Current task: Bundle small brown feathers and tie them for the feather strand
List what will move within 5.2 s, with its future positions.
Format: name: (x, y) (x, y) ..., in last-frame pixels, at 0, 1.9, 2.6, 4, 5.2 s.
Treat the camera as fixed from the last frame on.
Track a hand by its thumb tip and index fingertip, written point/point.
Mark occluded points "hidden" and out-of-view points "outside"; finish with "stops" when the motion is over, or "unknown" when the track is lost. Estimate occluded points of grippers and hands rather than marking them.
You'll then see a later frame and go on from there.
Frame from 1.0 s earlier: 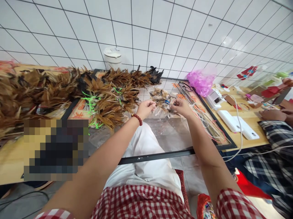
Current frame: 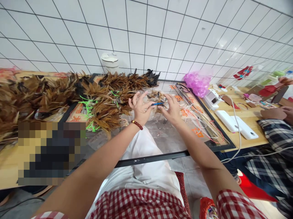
blue thread snips: (158, 105) (164, 109) (163, 112) (167, 118) (167, 118)
bunch of red strings: hidden (63, 70) hidden (187, 113) (190, 118)
left hand: (155, 105)/(154, 104) (67, 47)/(61, 55) unknown
right hand: (159, 106)/(164, 95) (157, 108)/(162, 114) (156, 111)/(162, 114) (195, 110)/(194, 111) (146, 127)/(142, 122)

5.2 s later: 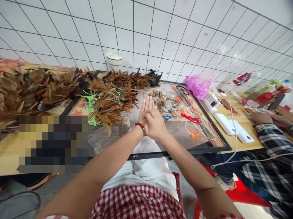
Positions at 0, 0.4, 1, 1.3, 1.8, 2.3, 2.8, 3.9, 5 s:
blue thread snips: (167, 117) (167, 117) (167, 117) (162, 118) (163, 123) stops
right hand: (146, 125)/(142, 120) (145, 125)/(143, 122) (146, 122)/(143, 119) (165, 120)/(160, 116) (161, 111)/(162, 113) (160, 104)/(161, 105) (162, 108)/(156, 102) (156, 106)/(158, 111) (154, 109)/(155, 111)

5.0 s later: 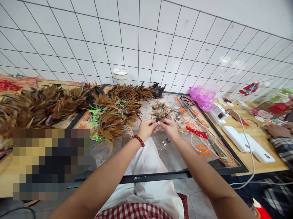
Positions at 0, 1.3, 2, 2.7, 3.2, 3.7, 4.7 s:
small bundle of brown feathers: (157, 119) (153, 117) (146, 113) (147, 113) (157, 118) (158, 120) (146, 113)
left hand: (159, 123)/(158, 125) (157, 121)/(156, 123) (151, 115)/(148, 118) (152, 115)/(150, 119) (160, 120)/(158, 122) (162, 124)/(159, 127) (150, 116)/(150, 120)
right hand: (158, 122)/(159, 125) (163, 119)/(161, 117) (164, 121)/(163, 120) (164, 119)/(165, 120) (163, 119)/(164, 119) (163, 118)/(163, 117) (158, 126)/(157, 126)

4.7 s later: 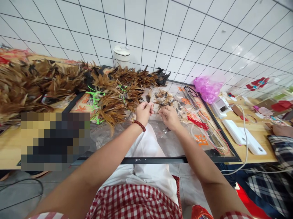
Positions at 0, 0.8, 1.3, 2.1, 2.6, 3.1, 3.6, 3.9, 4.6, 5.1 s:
small bundle of brown feathers: (148, 99) (156, 104) (155, 103) (161, 107) (156, 103) (154, 102) (160, 109) (158, 107) (161, 105) (159, 102)
left hand: (152, 103)/(152, 107) (160, 108)/(159, 112) (160, 107)/(158, 109) (162, 111)/(162, 113) (160, 106)/(158, 110) (156, 106)/(156, 108) (159, 113)/(160, 115) (158, 111)/(159, 114) (164, 110)/(163, 111) (162, 108)/(162, 110)
right hand: (160, 114)/(158, 114) (164, 108)/(164, 104) (166, 108)/(166, 110) (167, 110)/(167, 112) (171, 106)/(170, 103) (162, 113)/(161, 113) (162, 112)/(162, 113) (169, 107)/(165, 106) (165, 109)/(164, 109) (166, 107)/(164, 106)

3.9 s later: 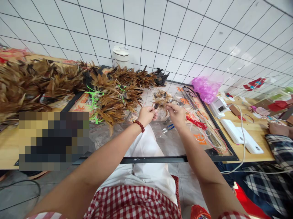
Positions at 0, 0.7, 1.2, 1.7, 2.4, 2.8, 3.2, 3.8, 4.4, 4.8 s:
small bundle of brown feathers: (157, 106) (160, 105) (158, 102) (162, 107) (161, 104) (152, 98) (159, 102) (162, 104) (150, 99) (151, 100)
left hand: (157, 111)/(158, 114) (163, 110)/(162, 111) (161, 107)/(161, 110) (166, 114)/(165, 116) (163, 110)/(162, 111) (155, 103)/(154, 105) (159, 110)/(159, 112) (157, 112)/(158, 116) (154, 105)/(153, 109) (154, 106)/(153, 109)
right hand: (167, 107)/(164, 106) (164, 108)/(163, 108) (165, 106)/(163, 106) (163, 109)/(165, 113) (159, 111)/(163, 100) (170, 114)/(165, 114) (165, 113)/(163, 113) (162, 112)/(161, 113) (164, 112)/(159, 111) (162, 111)/(159, 113)

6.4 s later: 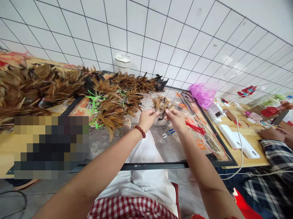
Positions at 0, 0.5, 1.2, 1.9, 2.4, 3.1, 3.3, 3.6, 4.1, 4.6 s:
small bundle of brown feathers: (157, 106) (160, 109) (153, 103) (160, 109) (151, 103) (160, 107) (158, 106) (156, 105) (161, 109) (155, 106)
left hand: (160, 112)/(159, 116) (160, 116)/(159, 120) (156, 110)/(155, 113) (158, 116)/(158, 119) (153, 110)/(153, 114) (163, 115)/(160, 118) (161, 114)/(159, 117) (161, 113)/(159, 116) (164, 117)/(162, 120) (159, 112)/(156, 116)
right hand: (166, 111)/(165, 113) (165, 110)/(166, 111) (159, 118)/(158, 118) (161, 116)/(161, 116) (166, 115)/(164, 114) (167, 110)/(167, 110) (166, 111)/(164, 109) (166, 112)/(166, 113) (163, 114)/(162, 115) (166, 123)/(163, 123)

